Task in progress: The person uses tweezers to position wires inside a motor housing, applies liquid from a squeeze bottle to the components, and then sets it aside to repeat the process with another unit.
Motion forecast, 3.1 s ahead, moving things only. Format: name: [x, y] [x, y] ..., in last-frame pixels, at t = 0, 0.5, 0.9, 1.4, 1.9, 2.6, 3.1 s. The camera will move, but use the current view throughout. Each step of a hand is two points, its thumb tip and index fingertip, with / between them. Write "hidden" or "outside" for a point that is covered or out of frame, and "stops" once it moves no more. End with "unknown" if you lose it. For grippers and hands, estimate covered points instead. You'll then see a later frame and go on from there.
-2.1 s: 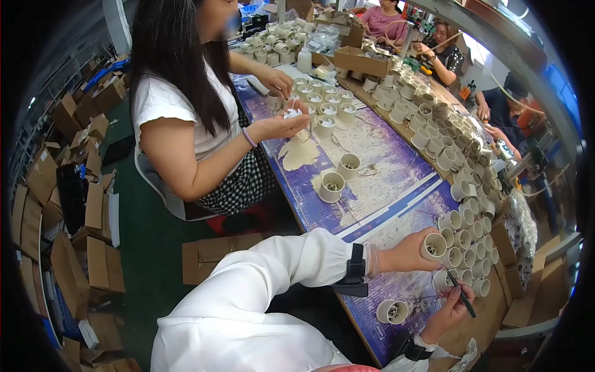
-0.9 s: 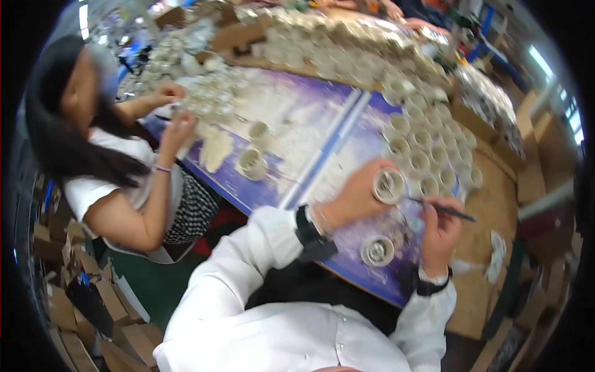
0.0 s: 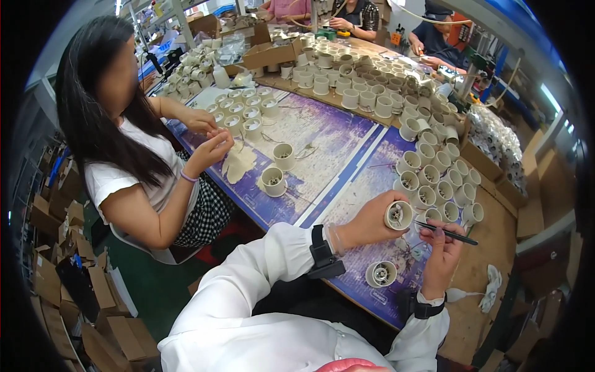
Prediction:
black tweezers: [447, 232] [439, 231] [439, 231] [430, 235] [432, 227] stops
right hand: [438, 230]/[444, 225] [422, 228]/[427, 222] [419, 227]/[427, 221] [416, 229]/[422, 224] [413, 227]/[434, 217] stops

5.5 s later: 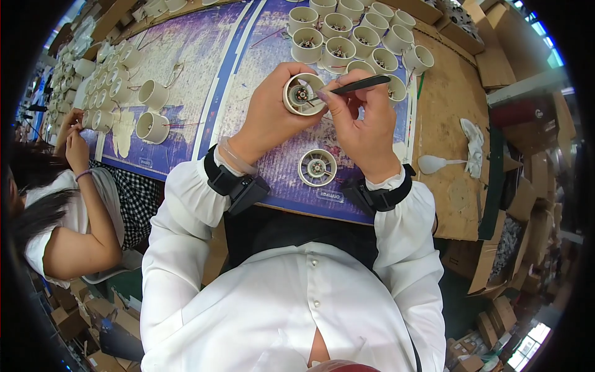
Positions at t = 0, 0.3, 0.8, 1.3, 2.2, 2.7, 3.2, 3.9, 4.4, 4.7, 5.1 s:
black tweezers: [351, 87] [356, 87] [348, 89] [351, 93] [366, 96] [367, 101] [392, 73] [375, 71] [361, 79] [351, 77] [370, 72]
cream motor housing: [305, 94] [304, 92] [304, 94] [305, 98] [288, 72] [260, 103] [267, 98] [277, 135] stops
cream motor housing: [360, 69] [360, 69] [360, 69] [360, 69] [360, 69] [360, 69] [360, 69] [360, 69] [334, 81] [309, 80] [282, 71]
left hand: [326, 112]/[311, 75] [326, 110]/[309, 73] [324, 110]/[308, 74] [324, 114]/[310, 80] [319, 89]/[298, 55] [282, 113]/[264, 88] [296, 107]/[279, 96] [285, 142]/[264, 115] [268, 68]/[266, 59] [304, 75]/[303, 61] [271, 67]/[281, 53]
right hand: [326, 95]/[344, 77] [330, 94]/[350, 79] [324, 97]/[340, 82] [328, 102]/[344, 88] [367, 118]/[365, 100] [364, 119]/[376, 110] [373, 82]/[379, 73] [375, 82]/[377, 78] [355, 89]/[352, 87] [339, 89]/[332, 84] [359, 77]/[354, 78]

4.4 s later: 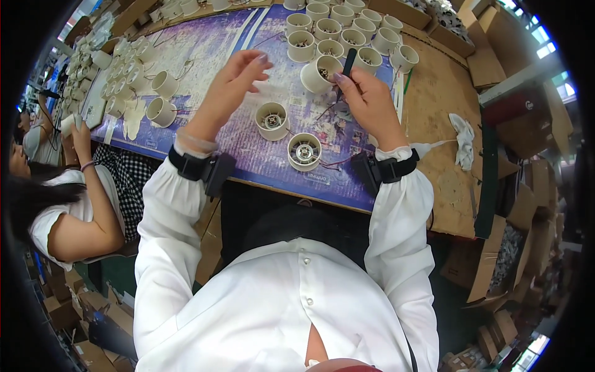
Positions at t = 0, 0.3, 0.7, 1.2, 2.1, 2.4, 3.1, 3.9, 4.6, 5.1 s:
black tweezers: [346, 73] [334, 68] [355, 67] [333, 76] [322, 82] [328, 78] [319, 76] [316, 78] [295, 135] [397, 132]
cream motor housing: [322, 74] [299, 73] [278, 67] [282, 74] [284, 83] [279, 77] [286, 81] [275, 66] [244, 103] [253, 151]
left hand: [264, 61]/[264, 56] [295, 68]/[296, 59] [268, 62]/[278, 53] [282, 76]/[288, 56] [286, 80]/[292, 60] [278, 72]/[287, 59] [284, 76]/[291, 60] [291, 78]/[291, 51] [273, 122]/[261, 80] [272, 160]/[254, 129]
right hand: [340, 80]/[338, 80] [323, 78]/[318, 75] [345, 71]/[342, 74] [319, 84]/[320, 74] [317, 88]/[318, 82] [316, 85]/[319, 76] [317, 84]/[321, 76] [311, 82]/[314, 74] [294, 140]/[295, 128] [390, 142]/[380, 134]

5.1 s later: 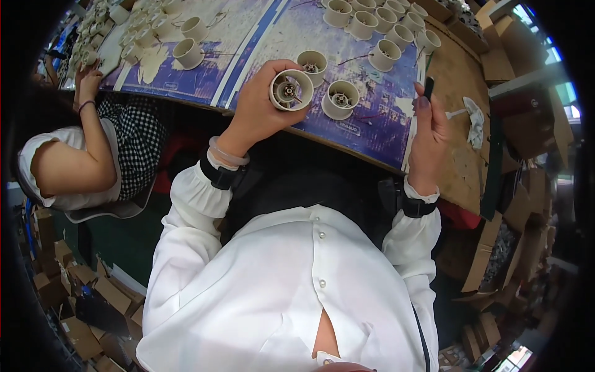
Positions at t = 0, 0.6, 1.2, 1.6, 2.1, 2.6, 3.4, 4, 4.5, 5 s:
black tweezers: [428, 92] [415, 107] [338, 81] [333, 81] [332, 77] [337, 79] [392, 63] [388, 90] [385, 106] [385, 106]
cream motor housing: [291, 90] [292, 97] [293, 99] [293, 97] [295, 99] [294, 98] [282, 90] [275, 70] [269, 68] [269, 70]
left hand: [307, 103]/[296, 69] [308, 112]/[300, 78] [306, 113]/[299, 80] [306, 114]/[298, 80] [305, 115]/[299, 81] [305, 114]/[298, 80] [302, 106]/[290, 74] [299, 85]/[285, 59] [289, 82]/[287, 58] [292, 80]/[283, 62]
right hand: [422, 100]/[412, 92] [394, 106]/[396, 100] [316, 89]/[324, 80] [314, 88]/[320, 79] [312, 87]/[317, 81] [318, 85]/[324, 78] [359, 67]/[363, 64] [337, 112]/[346, 96] [311, 103]/[312, 95] [306, 104]/[309, 91]

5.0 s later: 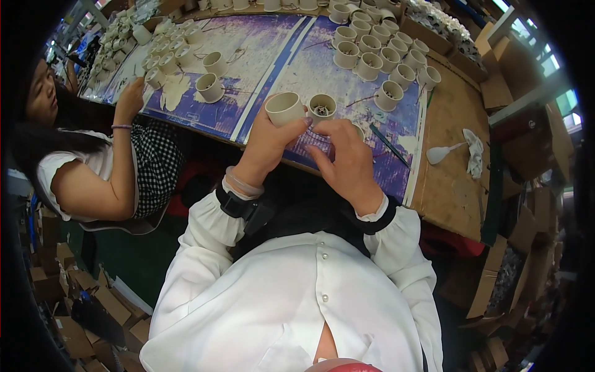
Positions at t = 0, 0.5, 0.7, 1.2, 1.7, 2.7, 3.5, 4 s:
black tweezers: [389, 145] [389, 145] [389, 145] [389, 145] [389, 145] [389, 145] [384, 127] [385, 131]
cream motor housing: [285, 110] [285, 114] [280, 108] [283, 114] [286, 119] [293, 116] stops
cream motor housing: [357, 132] [357, 132] [355, 132] [351, 132] [348, 132] [336, 123] stops
left hand: [306, 120]/[298, 103] [308, 131]/[295, 98] [305, 125]/[290, 93] [309, 132]/[296, 101] [302, 136]/[295, 107] [305, 130]/[300, 105] [308, 135]/[305, 108] [309, 134]/[305, 106]
right hand: [318, 143]/[321, 132] [328, 137]/[332, 134] [323, 138]/[326, 133] [319, 149]/[317, 136] [355, 148]/[358, 113] [393, 124]/[397, 109] [390, 134]/[389, 123] [397, 141]/[393, 127]

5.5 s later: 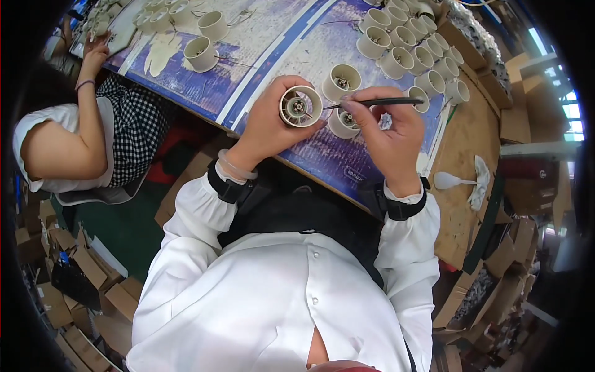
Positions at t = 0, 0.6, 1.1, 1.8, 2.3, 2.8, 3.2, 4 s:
black tweezers: [374, 102] [353, 105] [350, 104] stops
right hand: [354, 105]/[359, 95] [332, 109]/[338, 101] [328, 109]/[335, 100] stops

